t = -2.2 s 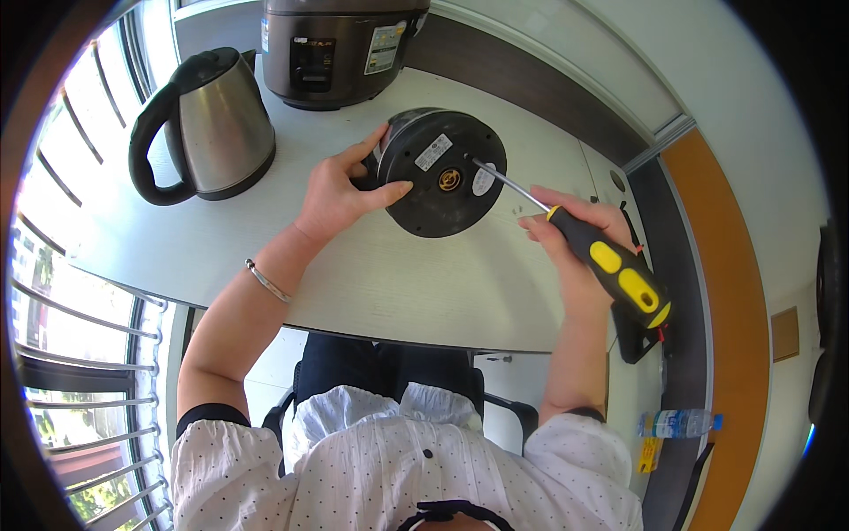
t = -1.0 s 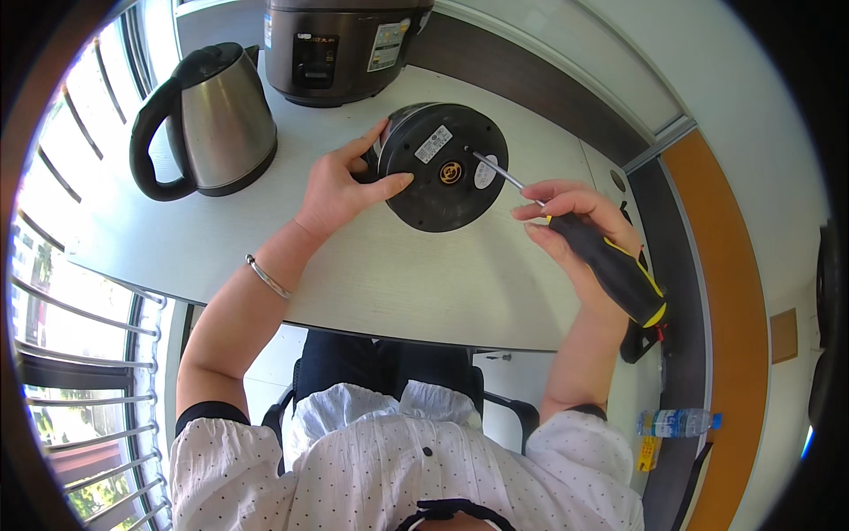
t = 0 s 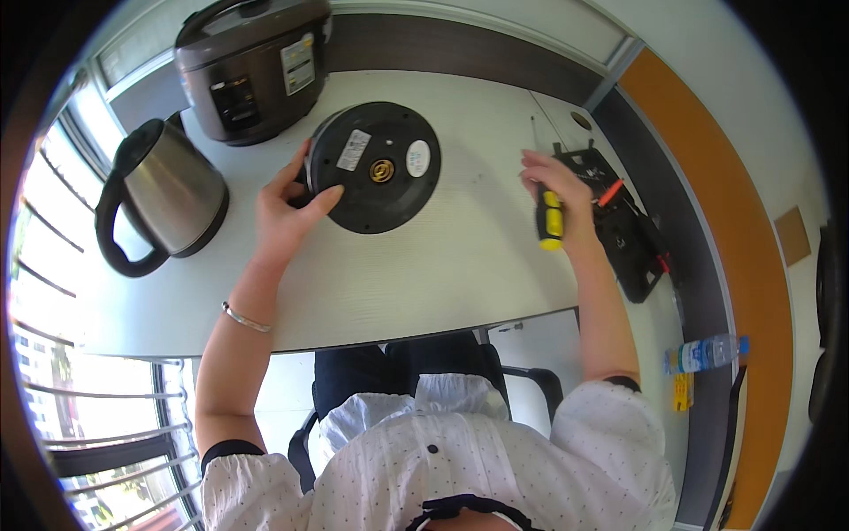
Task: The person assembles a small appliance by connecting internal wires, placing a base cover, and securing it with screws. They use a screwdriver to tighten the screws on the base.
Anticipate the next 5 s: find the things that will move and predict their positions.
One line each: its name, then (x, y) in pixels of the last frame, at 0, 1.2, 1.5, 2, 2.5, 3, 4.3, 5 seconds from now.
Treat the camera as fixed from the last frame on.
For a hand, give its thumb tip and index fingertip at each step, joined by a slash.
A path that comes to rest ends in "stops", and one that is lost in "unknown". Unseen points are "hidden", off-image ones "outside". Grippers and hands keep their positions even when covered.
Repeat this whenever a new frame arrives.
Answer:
black and yellow screwdriver: (547, 196) (522, 201) stops
small silver screw: hidden hidden hidden hidden (464, 169) (403, 162) (396, 169) (395, 170)
left hand: (335, 192)/(308, 147) (332, 194)/(305, 148) (335, 191)/(308, 147) (333, 184)/(306, 146) (321, 171)/(300, 143) (328, 178)/(304, 146) stops
right hand: (530, 188)/(529, 176) (501, 177)/(497, 173) (484, 175)/(484, 174) (496, 165)/(489, 160) (468, 181)/(470, 168) (410, 175)/(413, 165) stops

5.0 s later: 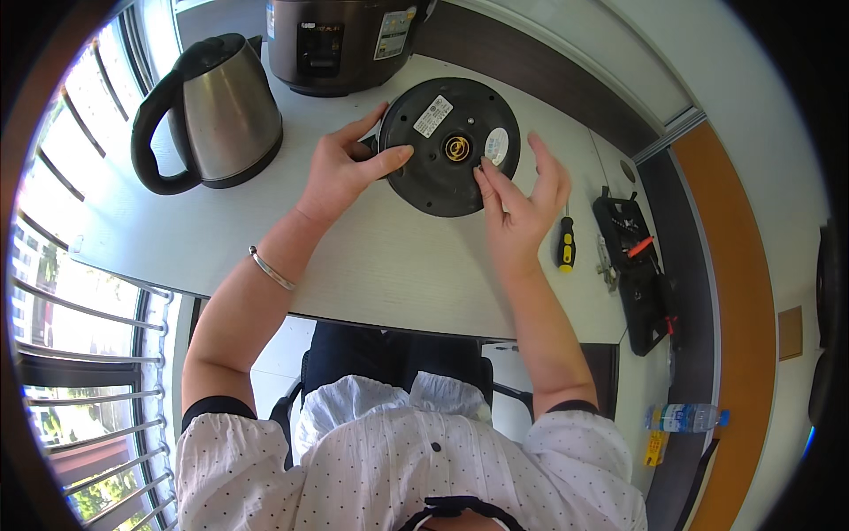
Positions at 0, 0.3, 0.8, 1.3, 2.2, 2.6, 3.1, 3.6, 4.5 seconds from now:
black and yellow screwdriver: (566, 231) (566, 231) (566, 231) (574, 229) (623, 219) (649, 248) (608, 273) (598, 266) (593, 265)
electric kettle with round black base cover: (450, 146) (449, 147) (442, 141) (427, 137) (420, 139) (442, 142) stops
left hand: (409, 155)/(382, 113) (407, 153)/(382, 112) (397, 146)/(379, 111) (380, 141)/(363, 116) (376, 140)/(362, 120) (394, 148)/(372, 114) (401, 151)/(378, 112) stops
right hand: (481, 175)/(485, 167) (487, 178)/(491, 160) (588, 252)/(566, 234) (570, 261)/(569, 235) (603, 215)/(613, 210) (617, 235)/(622, 223) (566, 259)/(579, 236) (558, 249)/(573, 226) (551, 248)/(570, 226)

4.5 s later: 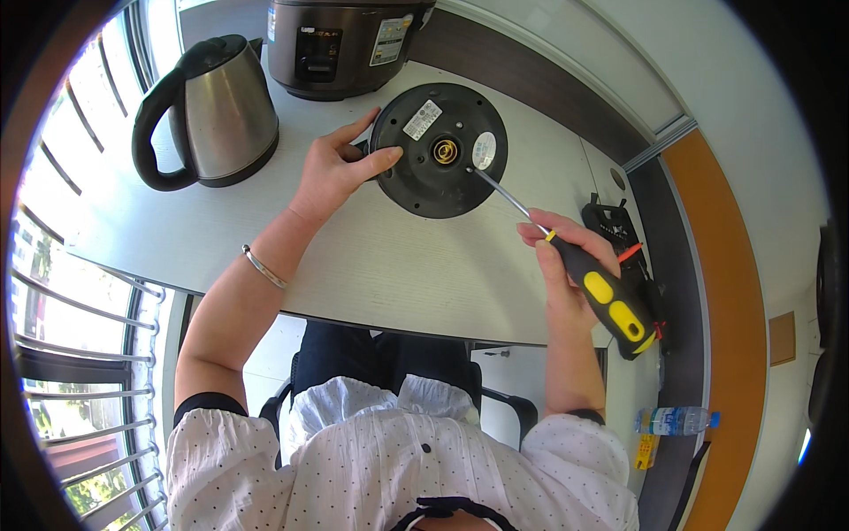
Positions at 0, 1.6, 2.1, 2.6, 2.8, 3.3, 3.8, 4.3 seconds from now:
black and yellow screwdriver: (578, 265) (510, 312) (538, 303) (564, 259) (552, 260) (547, 254) (534, 267) (534, 267)
small silver screw: (470, 169) (468, 172) (488, 170) (538, 198) (535, 196) (524, 189) (528, 190) hidden
right hand: (537, 250)/(555, 228) (481, 281)/(500, 275) (508, 275)/(527, 270) (543, 248)/(552, 240) (538, 260)/(539, 245) (546, 263)/(531, 249) (537, 197)/(534, 188) (541, 187)/(538, 184)

